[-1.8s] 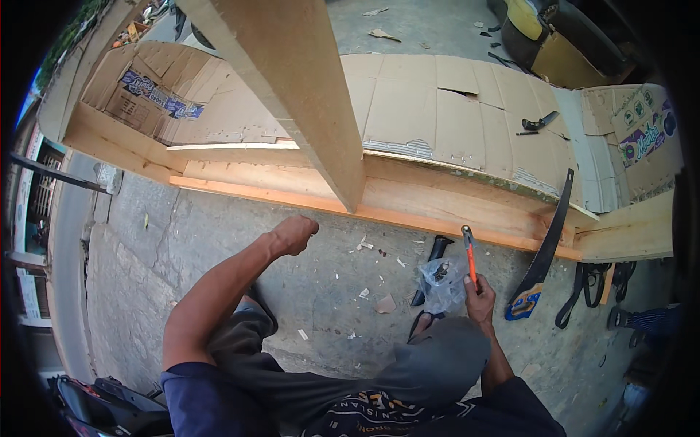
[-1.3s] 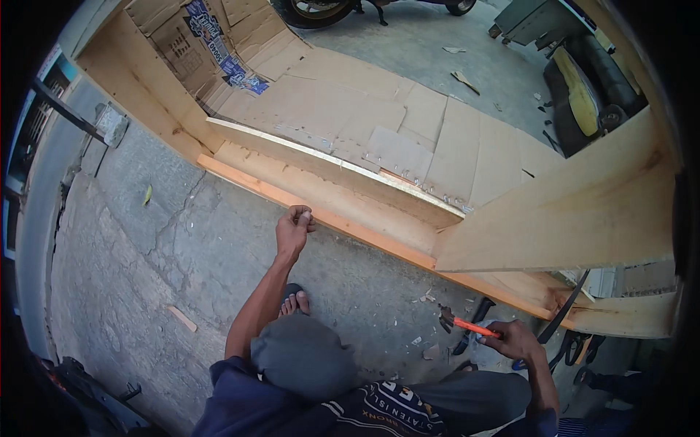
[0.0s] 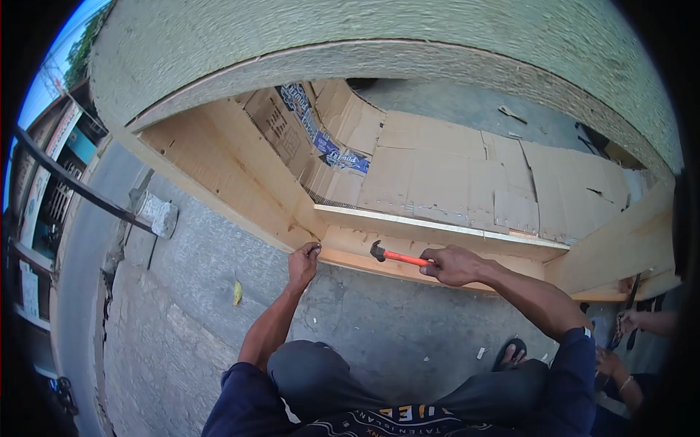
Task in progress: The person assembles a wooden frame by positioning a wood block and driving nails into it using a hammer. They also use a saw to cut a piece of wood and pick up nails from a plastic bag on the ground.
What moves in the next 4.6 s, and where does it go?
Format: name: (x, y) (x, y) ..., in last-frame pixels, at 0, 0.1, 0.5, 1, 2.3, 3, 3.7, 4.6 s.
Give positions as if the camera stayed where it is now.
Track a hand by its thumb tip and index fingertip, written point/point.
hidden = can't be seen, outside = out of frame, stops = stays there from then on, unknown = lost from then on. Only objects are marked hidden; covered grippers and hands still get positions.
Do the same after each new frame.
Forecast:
claw hammer with orange handle: (406, 259) (386, 244) (344, 254) (331, 266) (374, 262) (368, 279) (346, 280) (358, 282)
left hand: (317, 248)/(317, 243) (314, 244)/(314, 239) (319, 246)/(320, 240) (318, 245)/(319, 241) (338, 262)/(343, 249) (327, 270)/(332, 252) (318, 254)/(328, 243) (308, 254)/(318, 243)
right hand: (424, 267)/(425, 259) (404, 254)/(408, 250) (349, 273)/(357, 271) (327, 281)/(334, 282) (363, 277)/(370, 282) (362, 289)/(367, 293) (331, 289)/(336, 291) (342, 291)/(344, 292)

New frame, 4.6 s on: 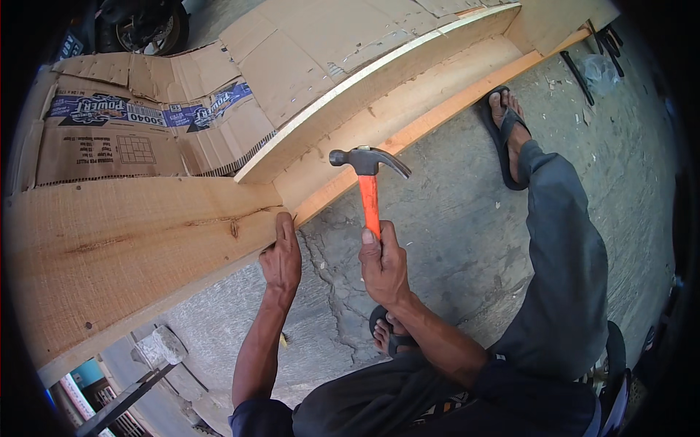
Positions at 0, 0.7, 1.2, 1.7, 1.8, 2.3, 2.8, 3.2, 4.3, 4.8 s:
claw hammer with orange handle: (370, 203) (333, 229) (350, 213) (350, 204) (328, 231) (324, 234) (339, 224) (407, 193) (325, 233) (572, 77)
left hand: (288, 232)/(284, 211) (288, 229)/(280, 215) (292, 226)/(283, 212) (291, 225)/(281, 212) (294, 226)/(284, 213) (342, 274)/(337, 261) (350, 238)/(329, 218) (368, 226)/(340, 203) (355, 227)/(344, 210) (354, 171)/(350, 158)
right hand: (365, 230)/(366, 229) (340, 252)/(349, 249) (351, 241)/(360, 239) (340, 246)/(350, 244) (338, 250)/(348, 249) (329, 250)/(339, 248) (340, 247)/(346, 236) (368, 236)/(367, 231) (329, 247)/(335, 221) (595, 132)/(598, 131)

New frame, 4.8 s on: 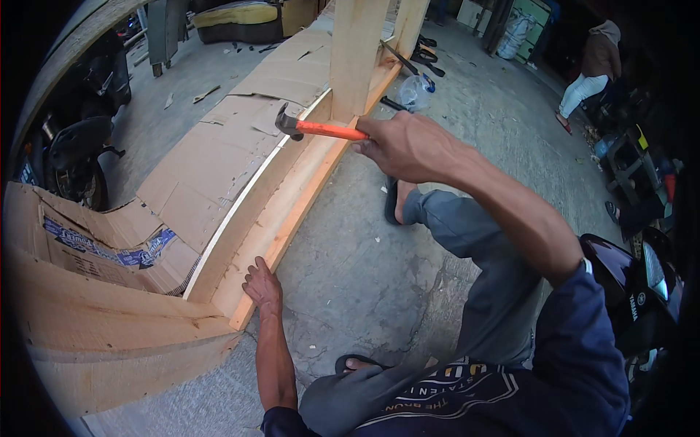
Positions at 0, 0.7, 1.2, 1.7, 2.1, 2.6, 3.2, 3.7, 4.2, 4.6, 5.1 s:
claw hammer with orange handle: (331, 131) (331, 216) (363, 217) (331, 199) (345, 216) (387, 199) (387, 199) (387, 199) (387, 199) (387, 199) (377, 203)
small metal nail: hidden hidden hidden hidden hidden hidden hidden hidden (436, 90) (433, 112) (397, 117)
left hand: (268, 274)/(261, 265) (269, 277)/(258, 269) (268, 278)/(256, 272) (267, 285)/(254, 279) (268, 285)/(254, 278) (262, 295)/(245, 283) (341, 173)/(335, 168) (373, 124)/(372, 122) (431, 85)/(428, 92) (432, 113)/(432, 114) (361, 120)/(360, 123)
right hand: (357, 146)/(370, 142) (345, 206)/(341, 200) (380, 209)/(377, 205) (360, 208)/(359, 202) (345, 195)/(344, 191) (399, 136)/(395, 133) (411, 108)/(409, 107) (415, 108)/(413, 108) (442, 93)/(440, 96) (418, 150)/(419, 149) (385, 194)/(383, 196)

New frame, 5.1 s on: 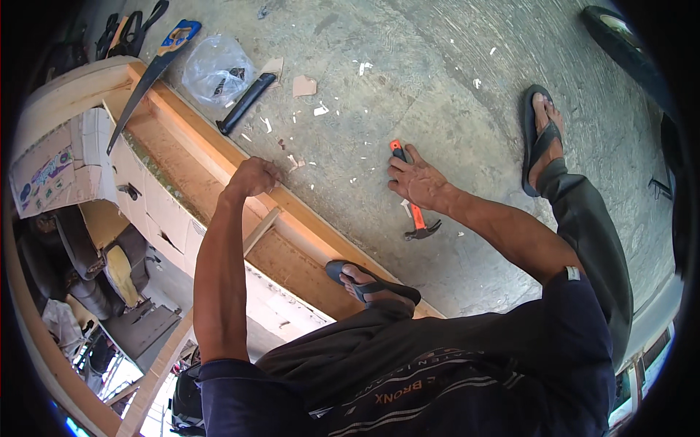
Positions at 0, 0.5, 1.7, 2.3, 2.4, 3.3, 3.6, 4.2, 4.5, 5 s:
claw hammer with orange handle: (415, 209) (414, 217) (328, 182) (341, 170) (348, 175) (428, 119) (369, 136) (321, 205) (326, 218) (394, 108)
small metal nail: (275, 140) (278, 181) (287, 183) (285, 191) (287, 190) (281, 199) (281, 199) hidden hidden hidden
left hand: (272, 183)/(275, 179) (275, 175)/(276, 173) (284, 186)/(287, 182) (285, 189)/(286, 184) (287, 189)/(288, 183) (265, 173)/(256, 194) (261, 173)/(256, 189) (270, 174)/(260, 190) (272, 170)/(262, 187) (261, 174)/(252, 193)
right hand: (403, 187)/(401, 184) (414, 195)/(413, 191) (336, 199)/(342, 203) (338, 197)/(344, 197) (339, 200)/(344, 201) (363, 183)/(359, 190) (367, 174)/(362, 187) (338, 212)/(345, 218) (340, 218)/(346, 218) (354, 178)/(355, 189)

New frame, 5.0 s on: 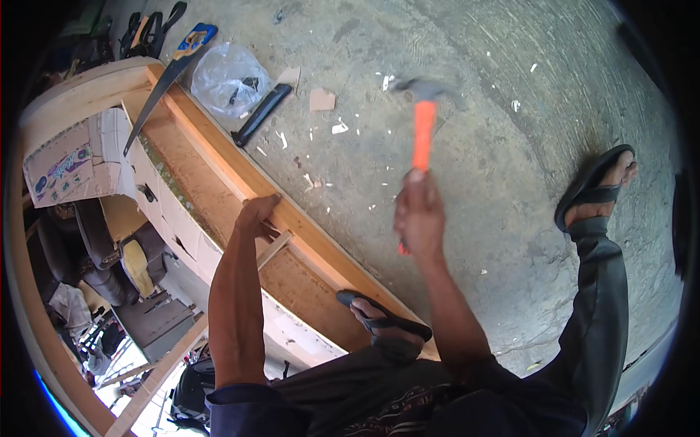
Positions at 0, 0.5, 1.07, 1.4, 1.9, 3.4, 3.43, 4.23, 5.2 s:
claw hammer with orange handle: (423, 137) (345, 247) (390, 183) (390, 182) (393, 183) (390, 184) (391, 184) (346, 215) (501, 189)
clear plastic bag of nails: (231, 81) (231, 81) (231, 81) (237, 93) (243, 99) (233, 104) stops
small metal nail: hidden hidden hidden hidden hidden (291, 205) (294, 207) (306, 221) (298, 228)
left hand: (282, 195)/(272, 213) (285, 194)/(275, 210) (264, 100)/(258, 84) (256, 97)/(255, 89) (251, 106)/(244, 107) (296, 213)/(296, 211) (298, 216)/(297, 213) (295, 222)/(297, 219) (271, 184)/(256, 191)
right hand: (376, 213)/(377, 223) (344, 257)/(351, 259) (396, 200)/(401, 209) (397, 202)/(404, 211) (399, 204)/(405, 212) (396, 205)/(402, 212) (395, 205)/(401, 211) (350, 243)/(356, 247) (390, 219)/(385, 229)

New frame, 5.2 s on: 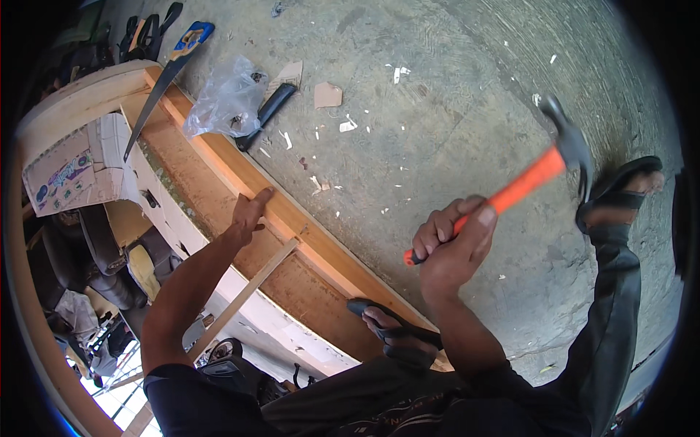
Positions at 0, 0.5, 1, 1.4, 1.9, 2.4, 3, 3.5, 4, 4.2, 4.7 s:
claw hammer with orange handle: (523, 186) (356, 232) (553, 212) (367, 235) (392, 181) (340, 246) (408, 31) (391, 51) (402, 47) outside outside
clear plastic bag of nails: (227, 99) (227, 99) (227, 99) (227, 99) (227, 99) (227, 99) (227, 99) (227, 99) (227, 99) (225, 101) (178, 87)
left hand: (275, 182)/(260, 189) (279, 187)/(268, 183) (287, 178)/(273, 173) (283, 184)/(264, 182) (273, 184)/(254, 183) (278, 186)/(258, 186) (297, 194)/(275, 203) (268, 163)/(231, 156) (265, 102)/(240, 105) (252, 78)/(249, 83) (197, 94)/(205, 94)
right hand: (403, 219)/(398, 229) (407, 237)/(400, 245) (418, 251)/(409, 259) (349, 276)/(362, 282) (384, 232)/(381, 255) (355, 259)/(367, 260) (410, 50)/(425, 54) (400, 72)/(412, 68) (418, 58)/(436, 58) outside outside

